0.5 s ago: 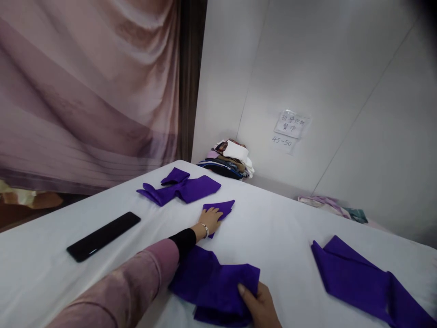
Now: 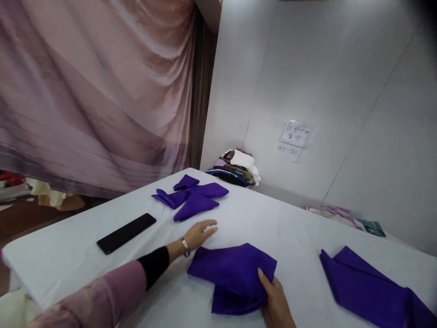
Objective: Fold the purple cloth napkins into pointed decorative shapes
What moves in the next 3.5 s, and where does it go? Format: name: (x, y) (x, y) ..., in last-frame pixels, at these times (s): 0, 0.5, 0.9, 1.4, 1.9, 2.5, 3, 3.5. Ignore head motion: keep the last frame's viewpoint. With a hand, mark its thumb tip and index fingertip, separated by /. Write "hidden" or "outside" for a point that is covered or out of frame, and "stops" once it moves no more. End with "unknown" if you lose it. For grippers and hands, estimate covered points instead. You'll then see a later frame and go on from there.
purple cloth napkin, loosely folded: (234, 275) (232, 294) (224, 282) (246, 245) (243, 272) (240, 268) (239, 271) (235, 274)
left hand: (215, 227)/(217, 224) (220, 272)/(216, 275) (208, 261)/(204, 259) (211, 248)/(214, 247) (223, 264)/(227, 257) (224, 269)/(228, 259) (220, 262)/(221, 268) (217, 259)/(217, 264)
right hand: (260, 269)/(251, 262) (264, 281)/(259, 269) (252, 304)/(249, 292) (287, 268)/(273, 261) (277, 297)/(267, 287) (265, 288)/(261, 277) (266, 292)/(263, 292) (270, 287)/(268, 284)

